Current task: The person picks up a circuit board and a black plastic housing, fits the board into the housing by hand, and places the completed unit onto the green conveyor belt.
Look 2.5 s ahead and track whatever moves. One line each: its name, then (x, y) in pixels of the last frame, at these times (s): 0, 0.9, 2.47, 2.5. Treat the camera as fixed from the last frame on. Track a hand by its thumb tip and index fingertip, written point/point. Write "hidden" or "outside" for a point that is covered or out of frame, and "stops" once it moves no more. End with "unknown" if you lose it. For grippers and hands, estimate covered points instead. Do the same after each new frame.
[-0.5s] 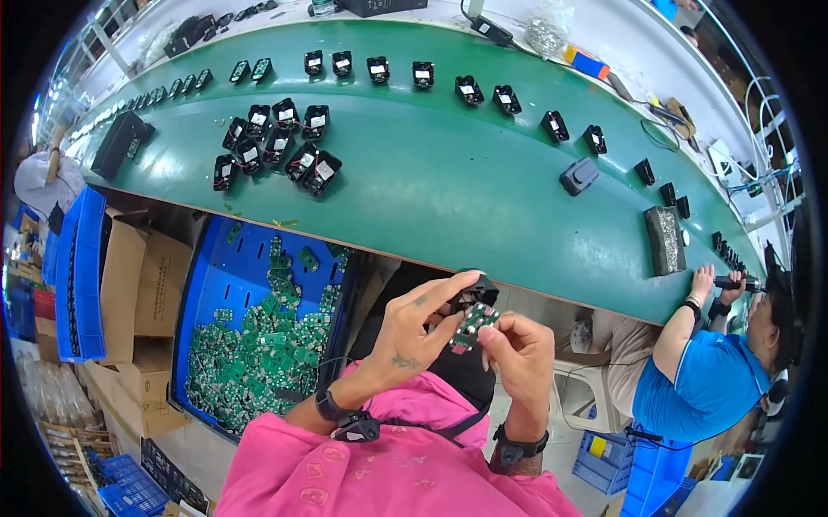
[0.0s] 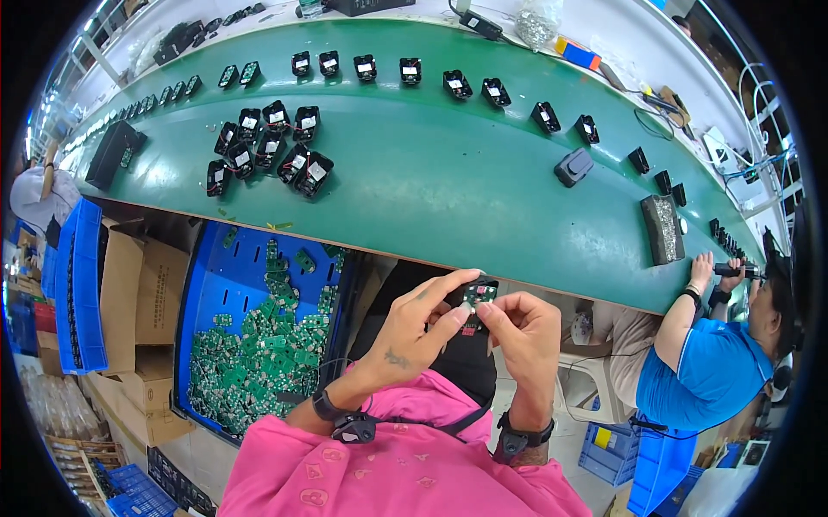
black plastic housing: (476, 290) (471, 279) (336, 124) (315, 107)
green circuit board: (480, 297) (470, 282) (337, 121) (317, 104)
green circuit board: (471, 324) (464, 314) (424, 229) (428, 231)
left hand: (460, 315)/(469, 271) (455, 291)/(459, 263) (363, 144)/(349, 131) (335, 122)/(321, 109)
right hand: (482, 305)/(487, 312) (481, 291)/(483, 262) (410, 225)/(424, 179) (413, 226)/(425, 189)

